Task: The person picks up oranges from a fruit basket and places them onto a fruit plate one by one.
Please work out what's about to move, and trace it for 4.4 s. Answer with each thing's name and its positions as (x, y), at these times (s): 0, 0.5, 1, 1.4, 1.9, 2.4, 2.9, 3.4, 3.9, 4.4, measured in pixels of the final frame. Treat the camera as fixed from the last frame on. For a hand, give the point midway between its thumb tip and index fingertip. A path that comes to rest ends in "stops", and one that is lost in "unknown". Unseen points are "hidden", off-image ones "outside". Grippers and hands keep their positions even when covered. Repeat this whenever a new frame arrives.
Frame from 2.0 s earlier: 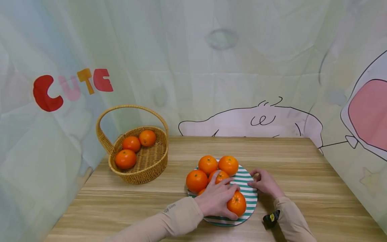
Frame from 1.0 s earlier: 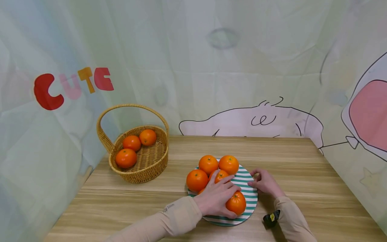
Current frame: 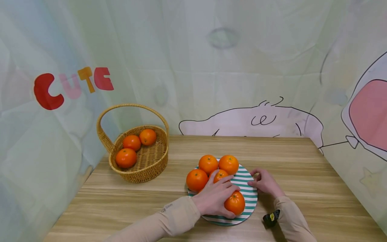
left hand: (230, 201) (229, 200) (229, 201) (231, 200) (228, 185) (202, 160) (174, 143) (141, 135) (132, 145) (130, 151)

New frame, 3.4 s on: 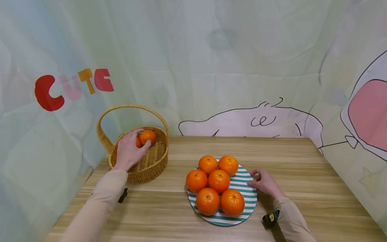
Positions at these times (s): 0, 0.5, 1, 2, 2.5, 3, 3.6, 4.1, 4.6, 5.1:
orange: (126, 159) (126, 159) (127, 159) (131, 160) (136, 160) (142, 154) (149, 150) (168, 149) (188, 152) (205, 156)
left hand: (141, 135) (132, 146) (130, 152) (130, 156) (135, 158) (141, 153) (149, 146) (166, 145) (186, 148) (203, 152)

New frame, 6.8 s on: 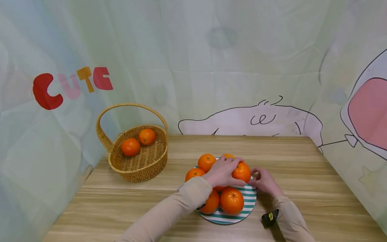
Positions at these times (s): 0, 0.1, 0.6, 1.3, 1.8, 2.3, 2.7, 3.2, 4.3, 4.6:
orange: (241, 173) (241, 174) (241, 175) (241, 177) (241, 180) stops
left hand: (236, 170) (237, 171) (238, 173) (238, 175) (238, 177) (234, 171) (207, 156) (150, 136) (131, 141) (131, 144)

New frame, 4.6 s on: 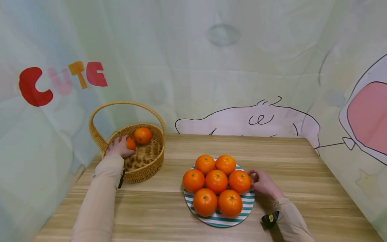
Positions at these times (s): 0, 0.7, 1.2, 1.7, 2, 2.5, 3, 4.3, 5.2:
orange: (126, 145) (127, 155) (138, 146) (149, 143) (155, 143) (161, 144) (171, 145) (206, 153) (214, 157)
left hand: (126, 144) (127, 151) (136, 144) (148, 143) (154, 143) (161, 144) (169, 144) (201, 151) (209, 155)

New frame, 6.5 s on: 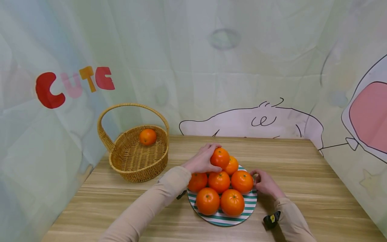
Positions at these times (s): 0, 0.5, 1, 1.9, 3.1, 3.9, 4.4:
orange: (148, 137) (148, 137) (148, 137) (148, 137) (148, 137) (148, 140) (145, 148)
left hand: (215, 157) (214, 157) (210, 157) (165, 142) (146, 140) (147, 141) (143, 147)

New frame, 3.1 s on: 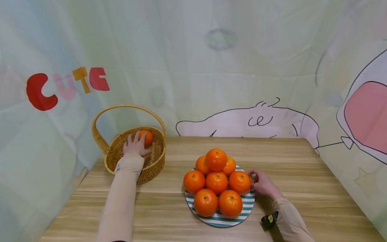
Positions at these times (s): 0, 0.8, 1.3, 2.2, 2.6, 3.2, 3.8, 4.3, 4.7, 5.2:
orange: (145, 138) (144, 142) (141, 150) (146, 147) (148, 146) (155, 142) (182, 151) (207, 171) (215, 180) (218, 184)
left hand: (142, 141) (143, 142) (139, 148) (144, 140) (147, 137) (154, 140) (181, 148) (205, 168) (212, 177) (215, 181)

